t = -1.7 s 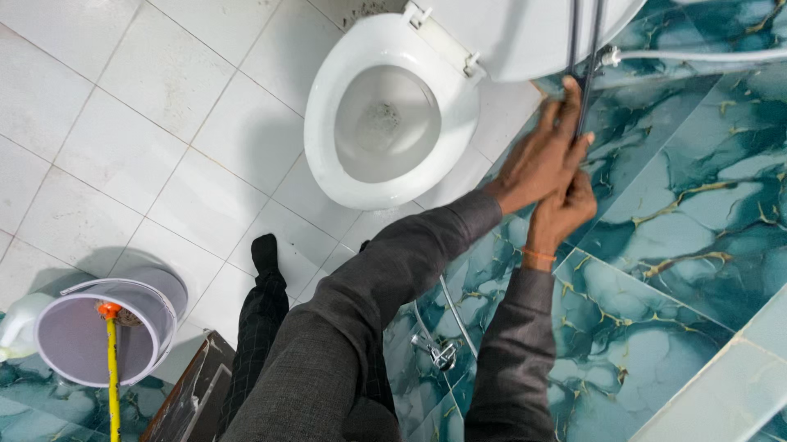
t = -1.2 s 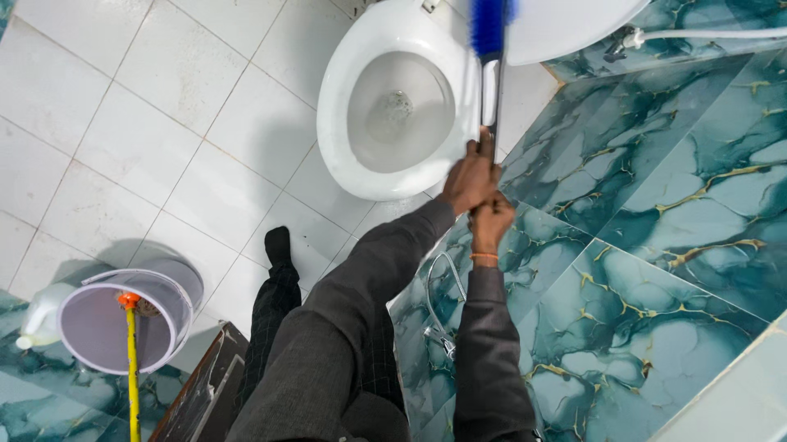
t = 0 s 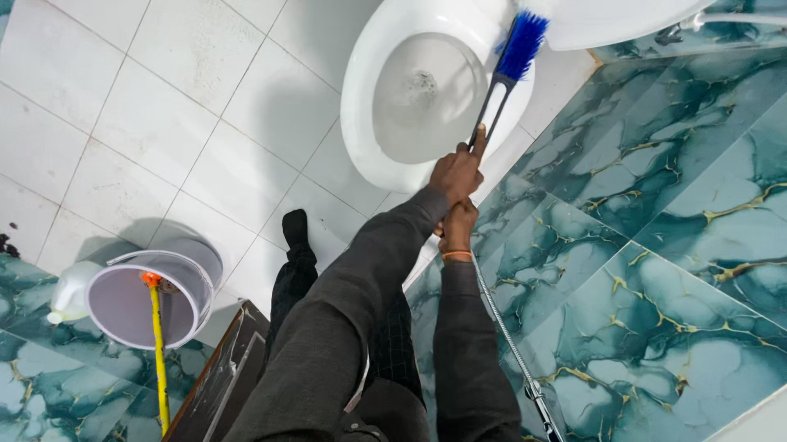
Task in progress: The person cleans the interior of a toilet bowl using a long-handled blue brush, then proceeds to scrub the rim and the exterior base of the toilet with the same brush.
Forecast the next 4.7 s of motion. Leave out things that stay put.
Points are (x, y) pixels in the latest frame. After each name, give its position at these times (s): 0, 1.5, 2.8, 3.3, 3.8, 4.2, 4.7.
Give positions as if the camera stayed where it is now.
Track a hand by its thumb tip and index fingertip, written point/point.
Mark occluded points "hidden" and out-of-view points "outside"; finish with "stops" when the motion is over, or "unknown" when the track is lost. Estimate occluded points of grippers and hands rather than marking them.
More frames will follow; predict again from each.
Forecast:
long-handled blue toilet brush: (497, 98) (410, 84) (384, 96) (348, 173) (380, 234) (333, 211) (383, 229)
left hand: (476, 175)/(477, 118) (407, 161)/(382, 107) (398, 176)/(365, 122) (378, 240)/(336, 201) (380, 302)/(360, 257) (344, 281)/(317, 240) (384, 293)/(366, 244)
right hand: (457, 196)/(447, 194) (401, 188)/(391, 203) (403, 205)/(396, 213) (383, 260)/(377, 276) (369, 311)/(357, 319) (343, 298)/(331, 306) (373, 312)/(360, 325)

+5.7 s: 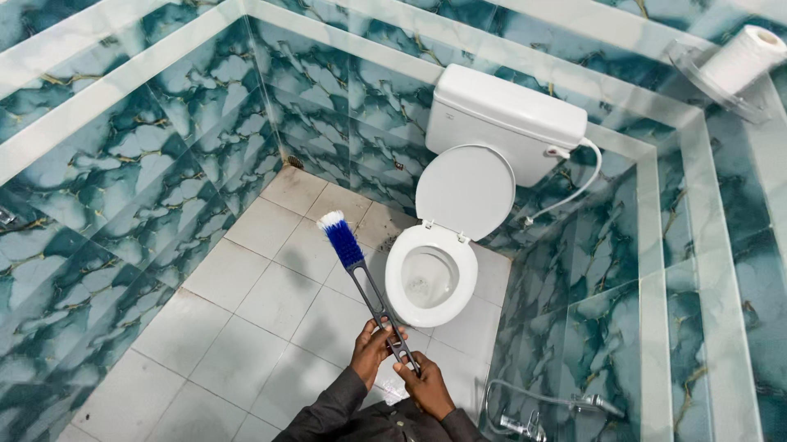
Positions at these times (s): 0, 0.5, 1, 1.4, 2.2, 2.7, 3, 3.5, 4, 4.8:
long-handled blue toilet brush: (365, 286) (395, 303) (407, 309) (393, 321) (395, 316) (400, 316) (423, 329) (455, 327) (473, 323) (451, 350)
left hand: (390, 327)/(391, 320) (413, 348)/(416, 340) (425, 356)/(427, 351) (415, 361)/(414, 360) (422, 358)/(418, 354) (426, 356)/(423, 351) (441, 367)/(433, 362) (471, 365)/(451, 357) (489, 351)/(473, 332) (470, 388)/(449, 371)
right hand: (397, 365)/(401, 366) (419, 383)/(426, 383) (430, 389)/(437, 390) (424, 393)/(432, 385) (424, 394)/(434, 392) (431, 384)/(438, 379) (445, 391)/(447, 399) (476, 377)/(481, 373) (488, 372)/(489, 368) (469, 414)/(470, 410)

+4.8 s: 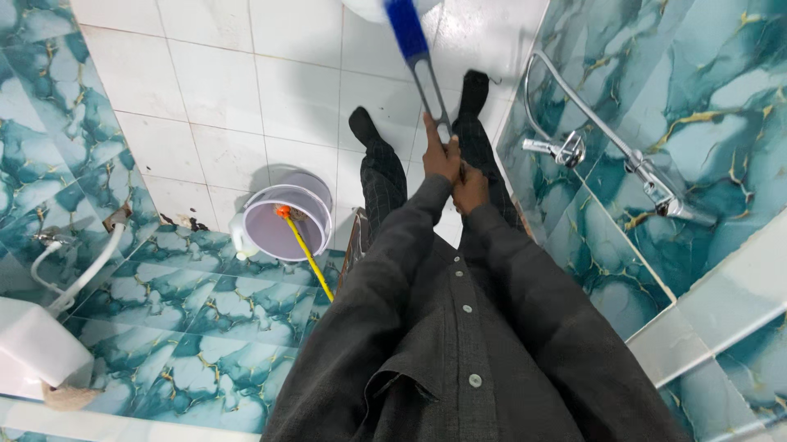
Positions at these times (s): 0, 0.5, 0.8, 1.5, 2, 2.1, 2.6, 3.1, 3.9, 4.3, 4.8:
long-handled blue toilet brush: (424, 80) (496, 59) (447, 91) (438, 84) (441, 75) (424, 82) (428, 84) (431, 87) (373, 103) (447, 105) (410, 96)
left hand: (454, 140)/(423, 116) (493, 87)/(488, 42) (440, 145)/(432, 109) (428, 117)/(422, 93) (438, 89)/(430, 68) (417, 118)/(411, 95) (449, 71)/(437, 71) (424, 113)/(418, 91) (377, 146)/(370, 128) (454, 141)/(443, 121) (422, 91)/(413, 86)
right hand: (453, 170)/(456, 160) (491, 117)/(475, 129) (432, 171)/(423, 188) (432, 141)/(410, 161) (451, 116)/(422, 123) (425, 139)/(392, 152) (471, 90)/(448, 119) (432, 135)/(403, 148) (379, 167)/(362, 189) (460, 160)/(433, 167) (436, 114)/(414, 130)

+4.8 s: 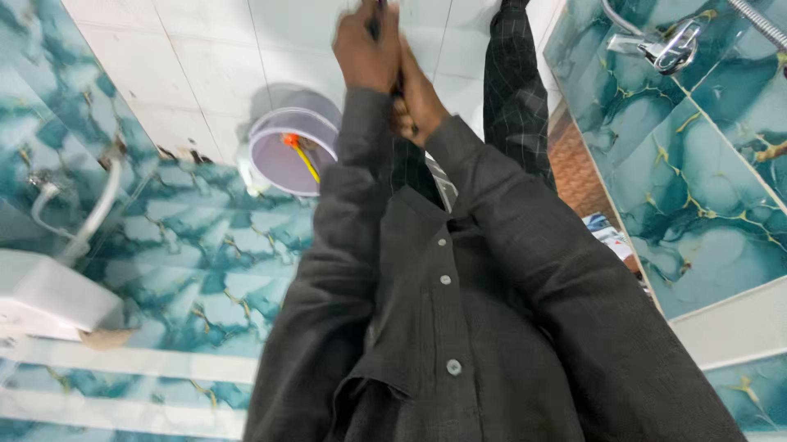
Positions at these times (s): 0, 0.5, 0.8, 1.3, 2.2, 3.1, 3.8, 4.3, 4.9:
long-handled blue toilet brush: (376, 18) (407, 13) outside outside outside outside outside outside outside
left hand: (394, 7)/outside (418, 19)/(429, 0) (508, 16)/outside outside outside outside outside outside outside
right hand: (411, 47)/(385, 70) (436, 91)/(446, 80) (484, 111)/(476, 88) (516, 56)/(515, 49) outside outside outside outside (609, 8)/outside

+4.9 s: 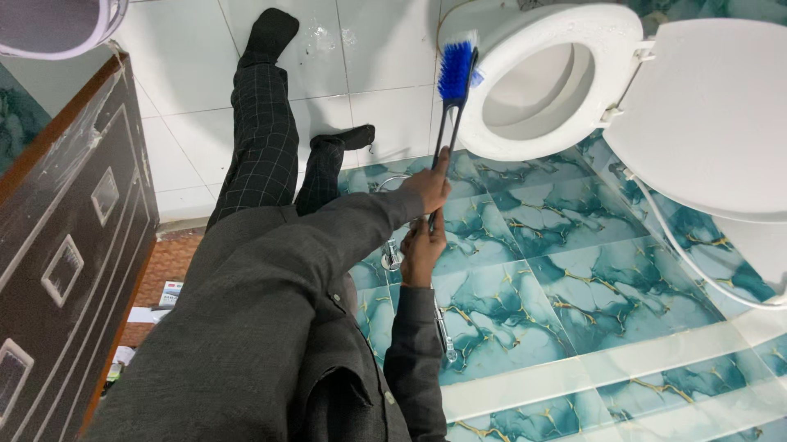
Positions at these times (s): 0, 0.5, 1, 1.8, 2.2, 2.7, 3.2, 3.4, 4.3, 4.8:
long-handled blue toilet brush: (449, 123) (479, 79) (487, 81) (438, 124) (435, 108) (477, 205) (464, 214) (440, 181) (469, 207) (493, 198)
left hand: (450, 181)/(445, 141) (474, 143)/(470, 105) (487, 147)/(487, 113) (447, 168)/(433, 139) (450, 163)/(435, 130) (468, 247)/(470, 217) (432, 257)/(441, 230) (406, 238)/(422, 203) (420, 230)/(446, 210) (459, 210)/(462, 190)
right hand: (421, 216)/(439, 197) (446, 180)/(457, 162) (461, 175)/(472, 158) (434, 203)/(442, 189) (438, 203)/(447, 189) (440, 274)/(448, 264) (399, 269)/(412, 261) (389, 256)/(405, 247) (409, 242)/(410, 232) (458, 228)/(451, 225)

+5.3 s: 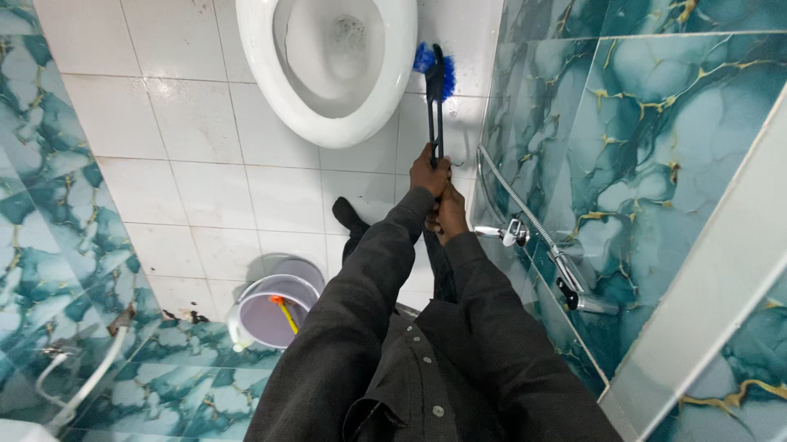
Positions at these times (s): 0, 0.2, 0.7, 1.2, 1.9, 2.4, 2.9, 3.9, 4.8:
long-handled blue toilet brush: (435, 119) (428, 92) outside (418, 95) (404, 158) (404, 91) (405, 101) (392, 92) (384, 96)
left hand: (446, 160)/(428, 143) (438, 139)/(422, 125) (439, 43)/(421, 38) (426, 143)/(413, 131) (405, 205)/(395, 191) (399, 146)/(393, 131) (400, 156)/(393, 142) (387, 133)/(383, 118) (385, 117)/(388, 114)
right hand: (447, 179)/(427, 184) (438, 161)/(422, 166) (444, 60)/(427, 56) (427, 163)/(419, 168) (398, 226)/(402, 212) (396, 170)/(402, 153) (394, 179)/(395, 170) (385, 158)/(394, 139) (387, 140)/(394, 123)

